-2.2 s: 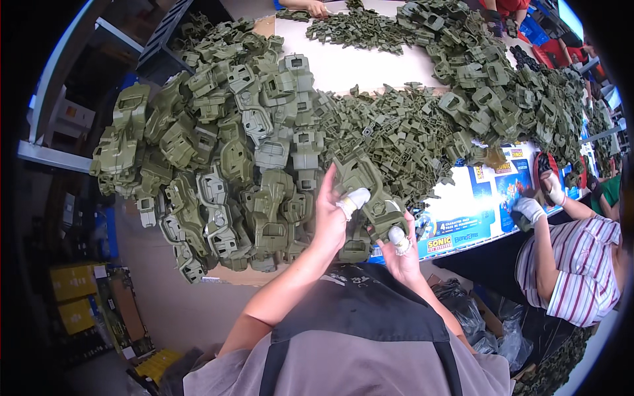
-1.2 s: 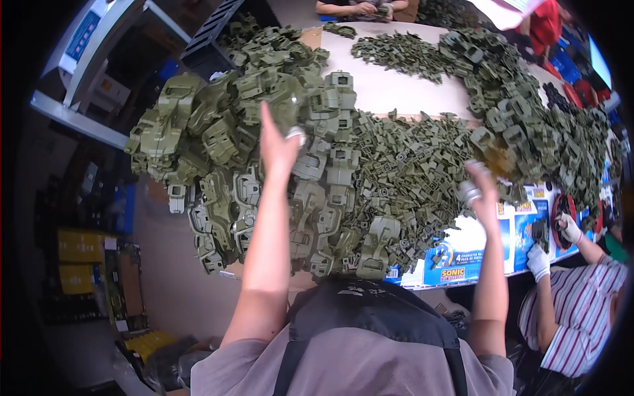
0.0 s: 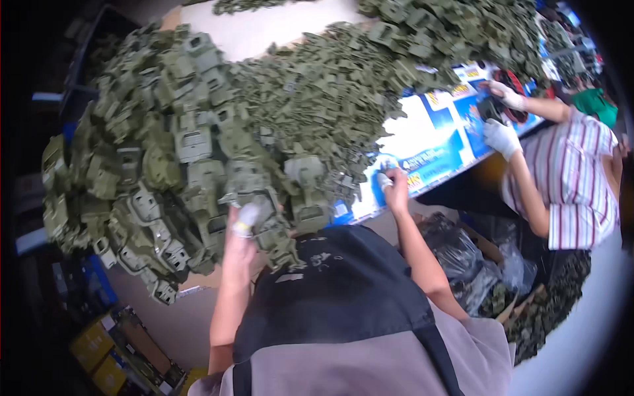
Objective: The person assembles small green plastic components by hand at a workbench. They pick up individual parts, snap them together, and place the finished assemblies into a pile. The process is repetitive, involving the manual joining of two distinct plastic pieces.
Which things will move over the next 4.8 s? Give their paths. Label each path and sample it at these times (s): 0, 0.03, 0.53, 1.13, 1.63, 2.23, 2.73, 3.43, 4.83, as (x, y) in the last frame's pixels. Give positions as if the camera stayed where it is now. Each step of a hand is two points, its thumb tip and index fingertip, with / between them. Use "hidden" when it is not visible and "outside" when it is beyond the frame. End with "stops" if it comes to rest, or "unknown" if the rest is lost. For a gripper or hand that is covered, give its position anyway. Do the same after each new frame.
green plastic toy car shell: (260, 210) (260, 213) (277, 214) (281, 223) (258, 223) (271, 229) (299, 229) (304, 229) (244, 192)
small green plastic insert: hidden hidden hidden hidden hidden (406, 144) (323, 247) (320, 247) hidden
left hand: (242, 206)/(254, 195) (247, 204)/(254, 194) (287, 223)/(281, 182) (296, 248)/(292, 204) (236, 193)/(249, 188) (252, 196)/(271, 189) (292, 199)/(301, 200) (309, 196)/(310, 186) (264, 197)/(225, 176)
right hand: (388, 180)/(390, 174) (386, 180)/(388, 174) (323, 201)/(311, 188) (333, 215)/(311, 204) (402, 121)/(403, 105) (414, 155)/(407, 140) (353, 251)/(329, 243) (354, 248)/(325, 245) (290, 234)/(276, 182)

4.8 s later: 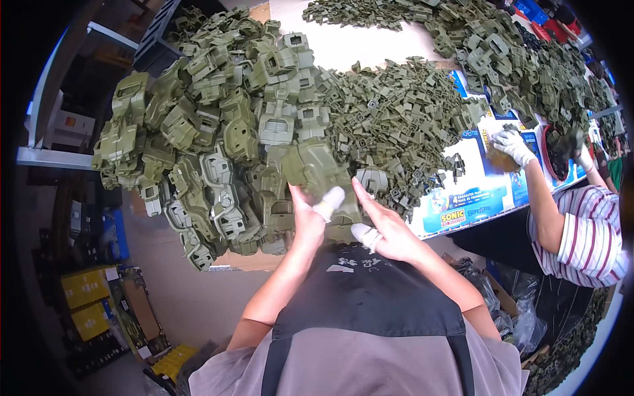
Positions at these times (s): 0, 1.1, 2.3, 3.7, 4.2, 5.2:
green plastic toy car shell: (322, 183) (376, 250) (363, 241) (388, 215) hidden hidden
heap of small green plastic parts: (391, 124) (391, 124) (391, 124) (391, 124) (391, 124) (397, 148)
left hand: (337, 193)/(304, 165) (354, 258)/(383, 230) (347, 259)/(354, 219) (361, 232)/(350, 191) (337, 186)/(337, 159) (384, 92)/(381, 87)
right hand: (355, 231)/(355, 182) (390, 256)/(383, 234) (369, 251)/(350, 206) (419, 236)/(424, 198) (500, 140)/(509, 137) (423, 87)/(424, 85)

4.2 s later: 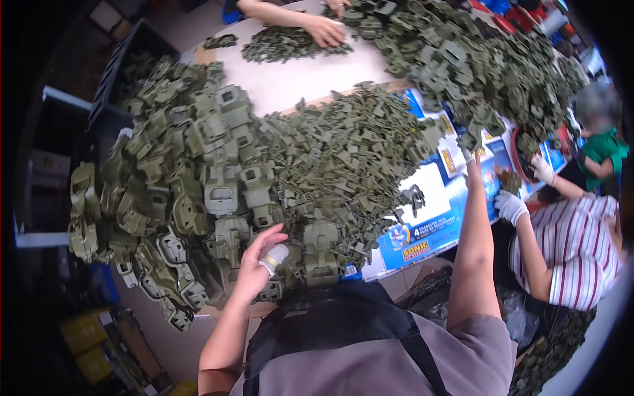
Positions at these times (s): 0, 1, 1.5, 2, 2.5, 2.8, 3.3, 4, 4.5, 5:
green plastic toy car shell: (320, 253) (320, 253) (320, 253) (320, 253) (320, 253) (320, 253) (320, 253) (311, 244) (281, 274) (249, 273)
heap of small green plastic parts: (342, 163) (355, 177) (343, 184) (346, 184) (351, 180) (345, 186) (351, 175) (358, 187) stops
left hand: (283, 253)/(280, 226) (334, 127)/(332, 120) (314, 118)/(310, 107) (300, 141)/(297, 134) (302, 137)/(301, 126) (303, 130)/(312, 114) (296, 141)/(305, 120) (318, 250)/(294, 217) (297, 299)/(250, 260) (224, 282)/(248, 262)
right hand: (465, 154)/(475, 148) (375, 115)/(378, 110) (352, 105)/(349, 93) (354, 114)/(353, 111) (388, 121)/(385, 113) (360, 121)/(353, 114) (414, 136)/(410, 125) (318, 281)/(332, 261) (314, 304)/(308, 260) (407, 218)/(410, 203)

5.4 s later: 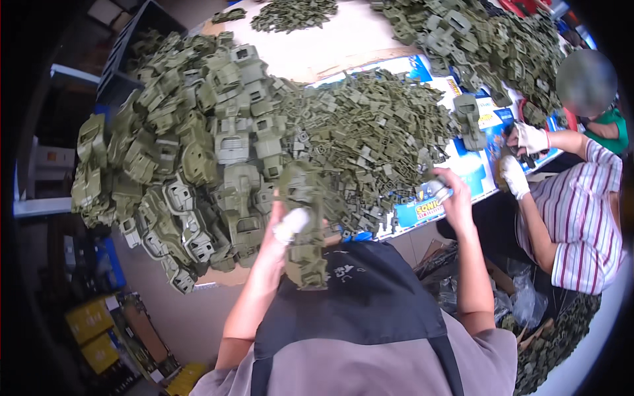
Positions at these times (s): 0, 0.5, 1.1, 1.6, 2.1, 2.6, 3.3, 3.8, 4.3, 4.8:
green plastic toy car shell: (304, 226) (316, 222) (322, 227) (331, 229) (304, 220) (318, 238) (325, 249) (278, 216) (297, 192) (290, 203)
small green plastic insert: (429, 178) (346, 198) (352, 202) hidden hidden hidden hidden hidden hidden hidden
small green plastic insert: hidden hidden hidden hidden hidden (344, 255) (341, 270) hidden hidden hidden
left hand: (297, 212)/(303, 194) (329, 225)/(330, 193) (333, 238)/(340, 200) (338, 209)/(338, 193) (293, 197)/(310, 194) (308, 210)/(327, 210) (326, 219)/(331, 214) (264, 204)/(272, 196) (306, 204)/(271, 177) (292, 208)/(269, 191)
right hand: (430, 188)/(431, 174) (370, 212)/(353, 197) (371, 215)/(357, 202) (370, 216)/(365, 194) (407, 244)/(409, 227) (370, 268)/(359, 257) (367, 268)/(349, 267) (343, 218)/(330, 190) (328, 227)/(325, 177) (330, 230)/(318, 206)

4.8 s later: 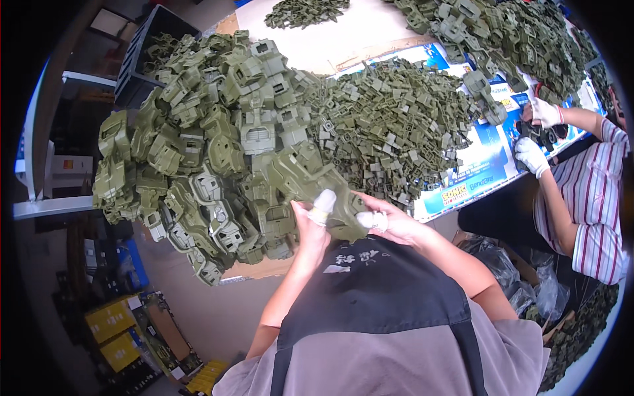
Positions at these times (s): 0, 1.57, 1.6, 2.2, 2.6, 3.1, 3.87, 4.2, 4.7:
green plastic toy car shell: (319, 190) (367, 243) (366, 242) (368, 240) (367, 233) (369, 237) (371, 221) (368, 202) (460, 73)
left hand: (321, 194)/(297, 179) (347, 247)/(371, 215) (346, 247)/(369, 215) (345, 245)/(368, 214) (343, 248)/(338, 208) (347, 259)/(356, 214) (358, 248)/(343, 188) (341, 246)/(291, 166) (337, 163)/(295, 117)
right hand: (360, 214)/(346, 193) (379, 246)/(371, 222) (379, 247)/(368, 221) (377, 236)/(372, 214) (407, 234)/(401, 205) (377, 243)/(344, 209) (393, 234)/(378, 176) (411, 224)/(407, 172) (473, 87)/(471, 79)

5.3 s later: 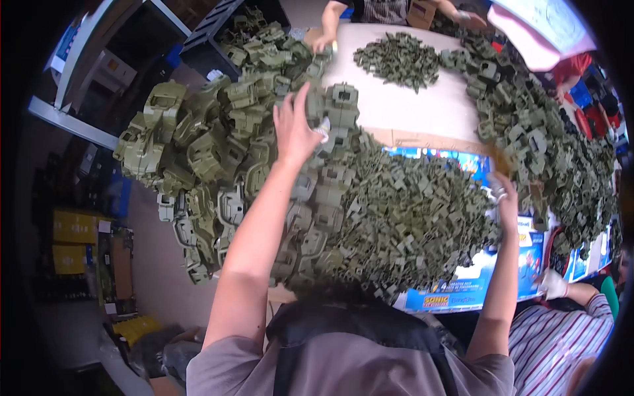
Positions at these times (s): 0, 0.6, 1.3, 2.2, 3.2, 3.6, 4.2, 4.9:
green plastic toy car shell: hidden hidden (311, 248) (322, 283) (338, 303) (322, 282) (331, 305) (331, 309)
small green plastic insert: hidden hidden hidden (411, 281) (364, 292) hidden hidden hidden
left hand: (324, 124)/(306, 86) (317, 200)/(306, 158) (316, 283)/(284, 228) (325, 274)/(322, 249) (349, 313)/(362, 286) (322, 260)/(336, 258) (339, 274)/(354, 277) (348, 281)/(355, 277)
right hand: (499, 186)/(496, 172) (344, 261)/(333, 246) (329, 276)/(338, 236) (415, 285)/(413, 276) (375, 305)/(368, 291) (427, 253)/(430, 244) (367, 330)/(355, 318) (358, 336)/(351, 329)

